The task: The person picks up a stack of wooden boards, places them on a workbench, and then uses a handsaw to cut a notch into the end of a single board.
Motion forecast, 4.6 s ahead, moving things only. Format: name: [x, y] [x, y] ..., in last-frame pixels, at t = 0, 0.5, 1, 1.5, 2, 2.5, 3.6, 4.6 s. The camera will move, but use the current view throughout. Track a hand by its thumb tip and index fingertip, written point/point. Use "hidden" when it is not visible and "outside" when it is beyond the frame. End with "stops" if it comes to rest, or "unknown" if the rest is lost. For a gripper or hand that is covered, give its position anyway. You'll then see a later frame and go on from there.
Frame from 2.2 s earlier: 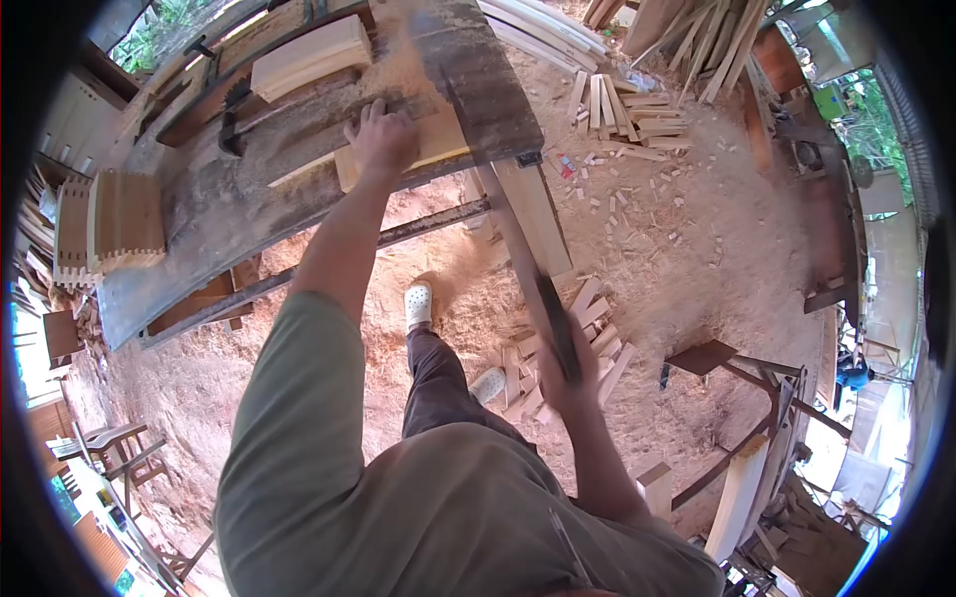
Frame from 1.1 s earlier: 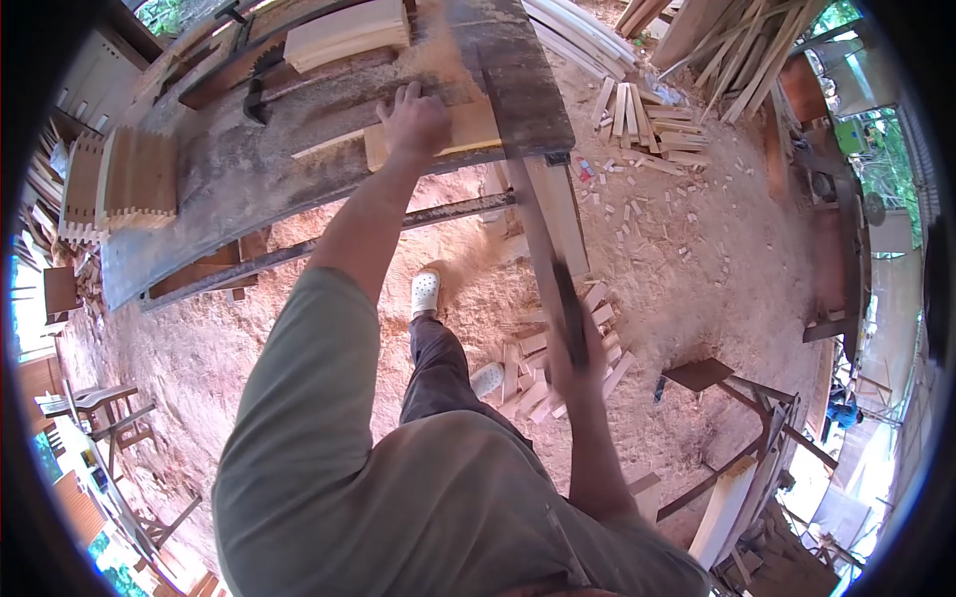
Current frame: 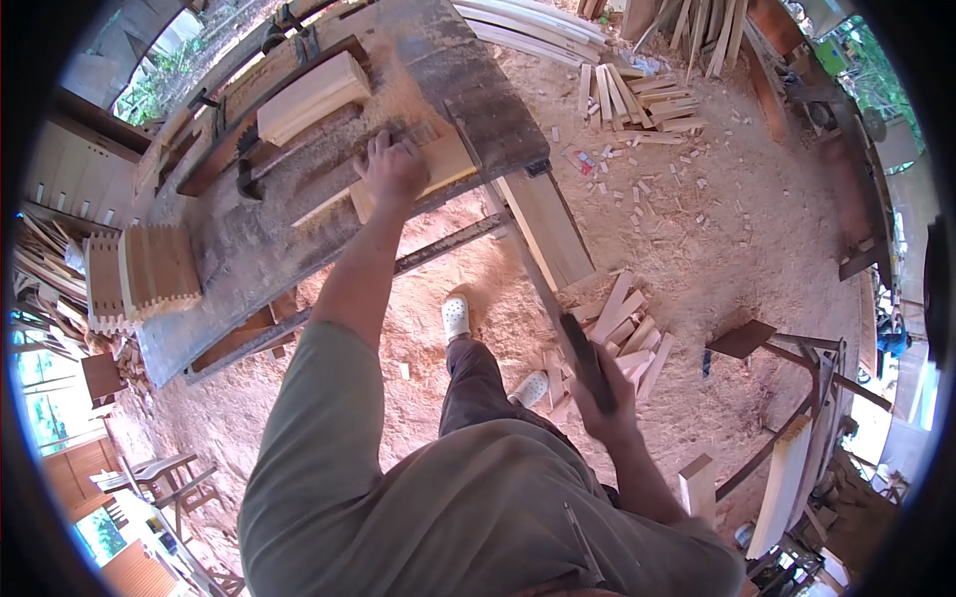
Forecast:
handsaw with dark handle: [533, 272] [606, 250] [539, 234] [586, 237] [540, 249] [567, 254] [526, 268] [505, 211]
short light wooden board: [414, 173] [412, 180] [343, 245] [396, 182] [412, 153] [420, 188] [413, 173] [413, 172]
left hand: [404, 141]/[399, 146] [437, 180]/[416, 178] [318, 207]/[328, 229] [382, 185]/[392, 189] [397, 174]/[416, 179] [446, 200]/[426, 190] [450, 132]/[406, 129] [451, 131]/[406, 129]
right hand: [574, 382]/[589, 341] [602, 335]/[616, 310] [573, 324]/[586, 286] [590, 333]/[603, 305] [568, 357]/[583, 317] [586, 365]/[602, 329] [553, 371]/[575, 328] [541, 312]/[556, 271]

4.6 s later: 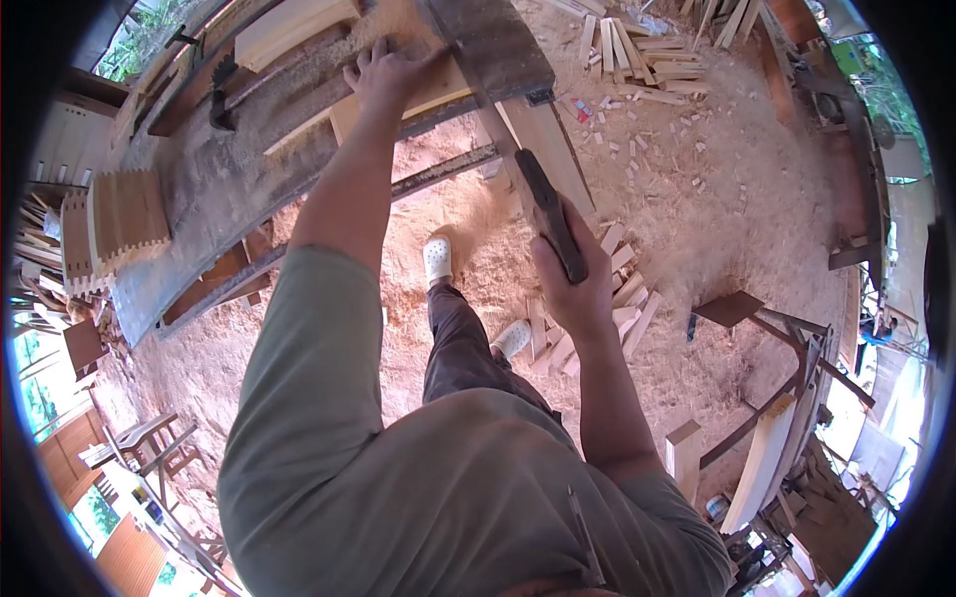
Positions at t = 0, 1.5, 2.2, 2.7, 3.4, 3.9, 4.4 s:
handsaw with dark handle: [505, 131] [497, 109] [495, 96] [486, 84] [478, 71] [517, 161] [543, 230]
left hand: [447, 53]/[396, 52] [404, 58]/[393, 65] [405, 55]/[394, 60] [404, 58]/[391, 66] [415, 59]/[398, 65] stops
right hand: [539, 247]/[558, 202] [524, 203]/[538, 166] [517, 196]/[530, 159] [504, 167]/[516, 135] [501, 143]/[520, 104] [552, 274]/[575, 223] [572, 347]/[595, 301]

